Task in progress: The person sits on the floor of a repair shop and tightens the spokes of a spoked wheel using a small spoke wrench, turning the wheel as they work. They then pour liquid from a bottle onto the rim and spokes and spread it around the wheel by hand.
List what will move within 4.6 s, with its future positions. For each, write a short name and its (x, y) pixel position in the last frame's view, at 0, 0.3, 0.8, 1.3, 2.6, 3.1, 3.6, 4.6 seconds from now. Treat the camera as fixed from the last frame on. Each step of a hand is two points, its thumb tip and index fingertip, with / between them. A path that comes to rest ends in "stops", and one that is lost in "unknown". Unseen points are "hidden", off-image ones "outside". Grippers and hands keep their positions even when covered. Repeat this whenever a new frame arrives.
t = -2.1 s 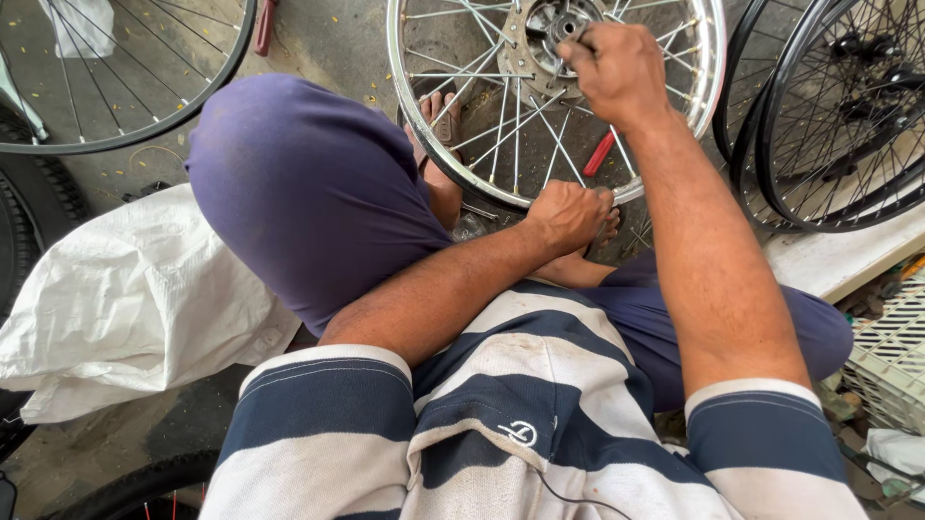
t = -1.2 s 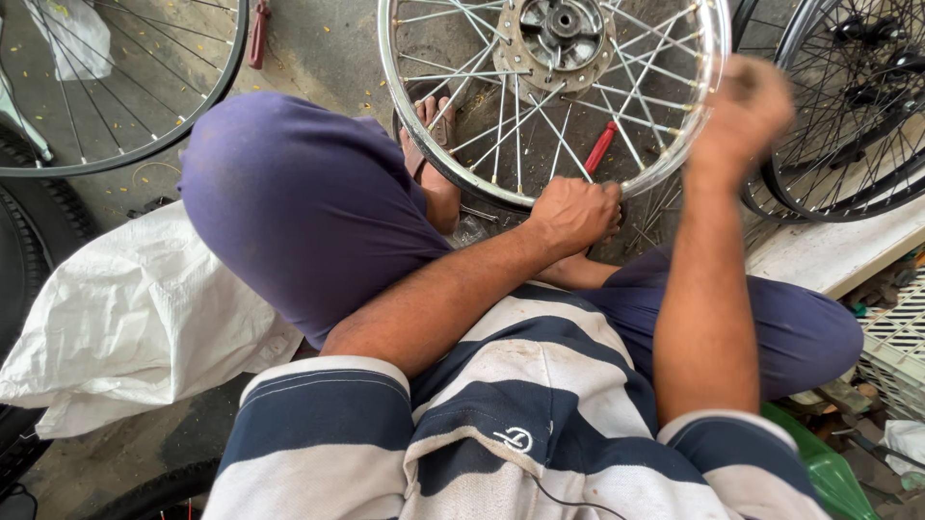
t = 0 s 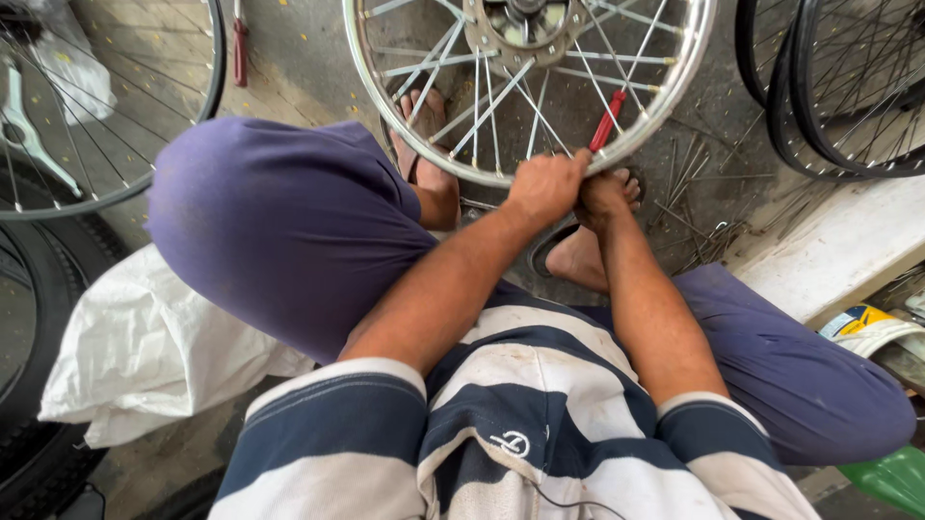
silver spoked wheel: (528, 26) (520, 11) (519, 38) (510, 46) (483, 52) (504, 7) (504, 9) (503, 15)
left hand: (575, 176)/(581, 161) (577, 144)/(583, 132) (547, 126)/(531, 112) (537, 143)/(527, 130) (516, 158)/(504, 144) (522, 145)/(518, 139) (514, 163)/(509, 157) (517, 169)/(510, 159)
right hand: (578, 153)/(571, 152) (575, 138)/(574, 124) (557, 157)/(557, 142) (534, 163)/(530, 159) (514, 182)/(509, 179) (521, 173)/(517, 174) (518, 170)/(521, 168) (519, 174)/(527, 187)

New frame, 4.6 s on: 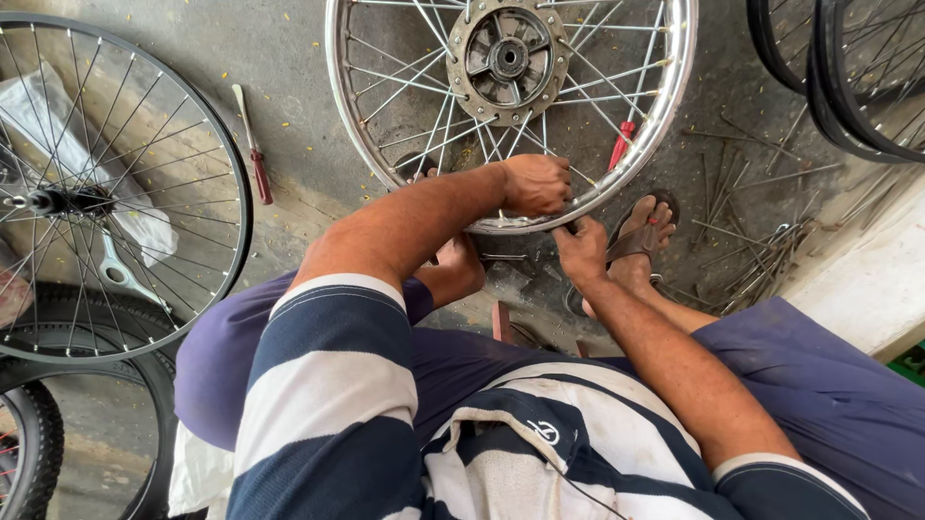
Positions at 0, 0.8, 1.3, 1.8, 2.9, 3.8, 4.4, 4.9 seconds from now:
silver spoked wheel: (507, 61) (508, 63) (508, 72) (504, 84) (500, 52) (498, 62) (483, 160) (494, 99)
left hand: (548, 209)/(538, 199) (541, 207)/(540, 197) (544, 204)/(527, 192) (543, 201)/(527, 192) (546, 192)/(536, 183) (551, 192)/(535, 183) (545, 172)/(542, 166) (547, 179)/(534, 163)
right hand: (549, 217)/(560, 227) (552, 221)/(561, 228) (554, 217)/(561, 227) (553, 216)/(556, 224) (552, 198)/(560, 206) (551, 196)/(551, 204) (568, 215)/(568, 205) (607, 185)/(623, 172)

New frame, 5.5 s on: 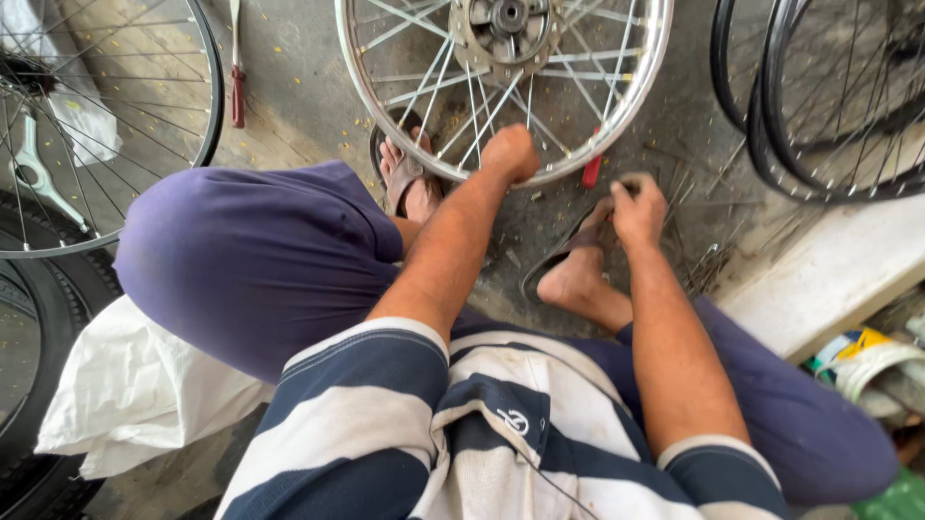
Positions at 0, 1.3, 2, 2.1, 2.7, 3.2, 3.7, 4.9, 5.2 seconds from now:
silver spoked wheel: (504, 29) (488, 78) (485, 81) (484, 81) (487, 82) (486, 82) (486, 78) (491, 71) (492, 69)
right hand: (613, 174)/(622, 169) (520, 177)/(520, 176) (518, 181)/(511, 183) (519, 180)/(515, 178) (520, 180)/(518, 176) (519, 181)/(512, 182) (519, 178)/(517, 178) stops

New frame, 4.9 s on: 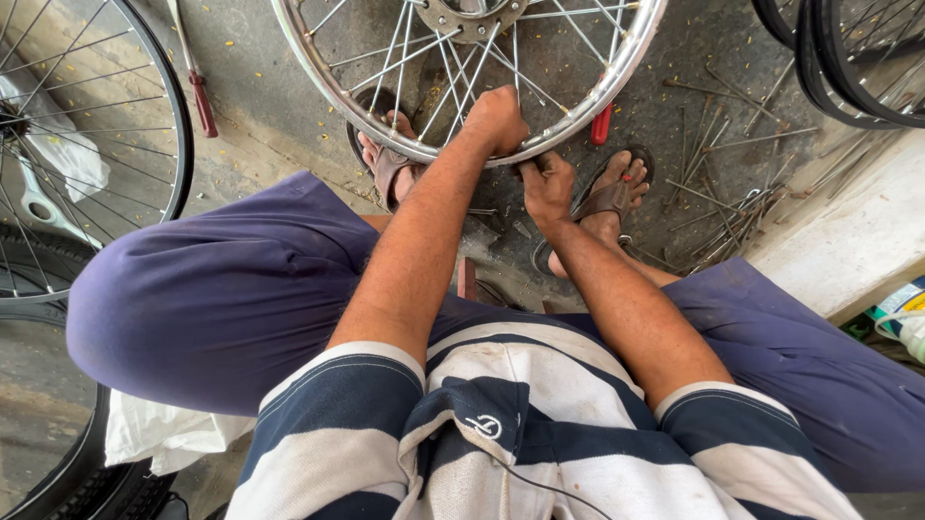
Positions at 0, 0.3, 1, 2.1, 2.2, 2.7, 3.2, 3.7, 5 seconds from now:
small metal spoke nipple: hidden hidden hidden hidden hidden hidden (502, 184) (519, 188) (533, 55)
left hand: (519, 121)/(512, 104) (516, 121)/(512, 109) (517, 122)/(511, 111) (514, 118)/(509, 113) (515, 119)/(509, 113) (513, 117)/(509, 110) (519, 108)/(518, 105) (524, 82)/(495, 54) (546, 77)/(526, 86)
right hand: (514, 146)/(512, 148) (514, 146)/(514, 144) (520, 150)/(508, 149) (524, 152)/(515, 146) (522, 153)/(516, 147) (522, 150)/(525, 139) (501, 180)/(497, 177) (515, 185)/(516, 181) (525, 44)/(510, 35)

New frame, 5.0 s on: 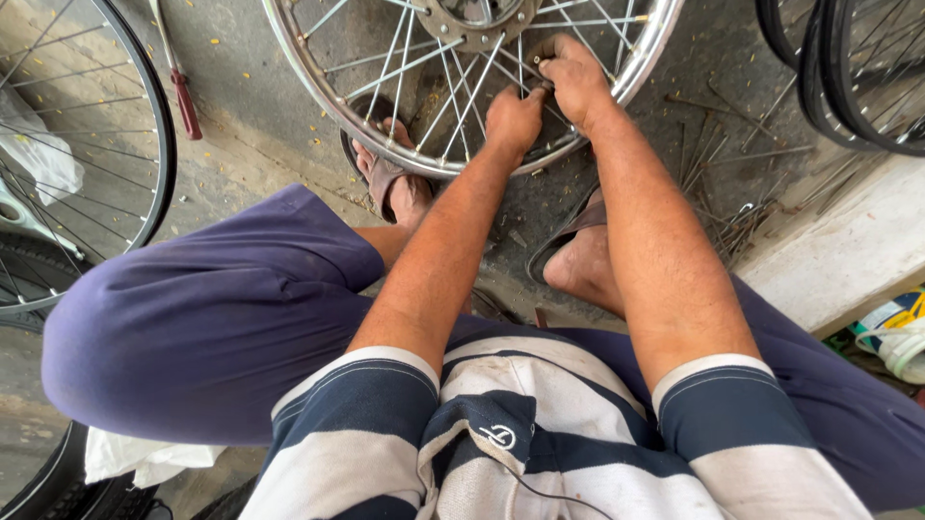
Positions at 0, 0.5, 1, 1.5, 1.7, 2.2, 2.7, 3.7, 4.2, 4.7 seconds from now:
silver spoked wheel: (474, 22) (468, 44) (470, 55) (470, 46) (467, 50) (468, 51) (464, 51) (465, 50) (467, 43) (466, 51)
small metal spoke nipple: (538, 61) (560, 148) (540, 174) (540, 173) hidden hidden hidden hidden hidden hidden
left hand: (549, 82)/(527, 89) (533, 122)/(509, 97) (526, 124)/(513, 112) (525, 134)/(508, 108) (518, 128)/(507, 107) (518, 128)/(507, 109) (511, 130)/(504, 106) (514, 138)/(502, 97) (521, 139)/(505, 100) (526, 139)/(502, 99)
right hand: (530, 49)/(515, 39) (569, 145)/(560, 132) (555, 159)/(551, 149) (553, 155)/(547, 144) (559, 168)/(554, 156) (517, 169)/(529, 154) (512, 159)/(515, 155) (510, 157)/(518, 154) (513, 155)/(516, 157) (556, 160)/(561, 147)

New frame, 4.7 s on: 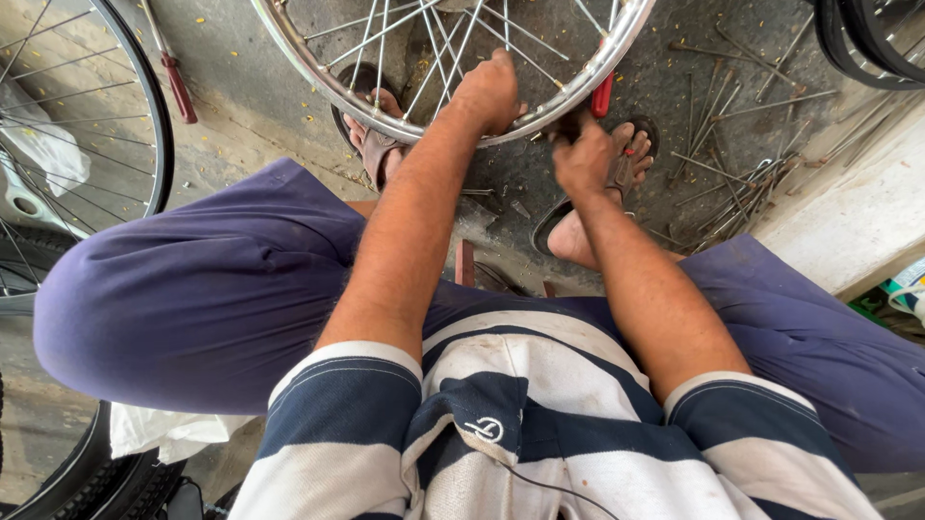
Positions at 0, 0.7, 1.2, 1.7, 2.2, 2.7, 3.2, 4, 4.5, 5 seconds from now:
silver spoked wheel: (454, 14) outside outside outside outside outside outside outside (430, 57) outside
left hand: (521, 105)/(494, 64) (517, 103)/(498, 63) (519, 103)/(496, 62) (518, 104)/(501, 64) (519, 104)/(493, 61) (516, 105)/(496, 66) (561, 50)/(560, 55) (571, 59)/(571, 60) unknown
right hand: (551, 124)/(557, 109) (539, 124)/(545, 104) (545, 118)/(548, 102) (554, 114)/(556, 100) (577, 86)/(580, 68) (589, 65)/(588, 51) (588, 66)/(587, 52) (585, 59)/(581, 50) (581, 90)/(578, 73) (799, 168)/(823, 157)

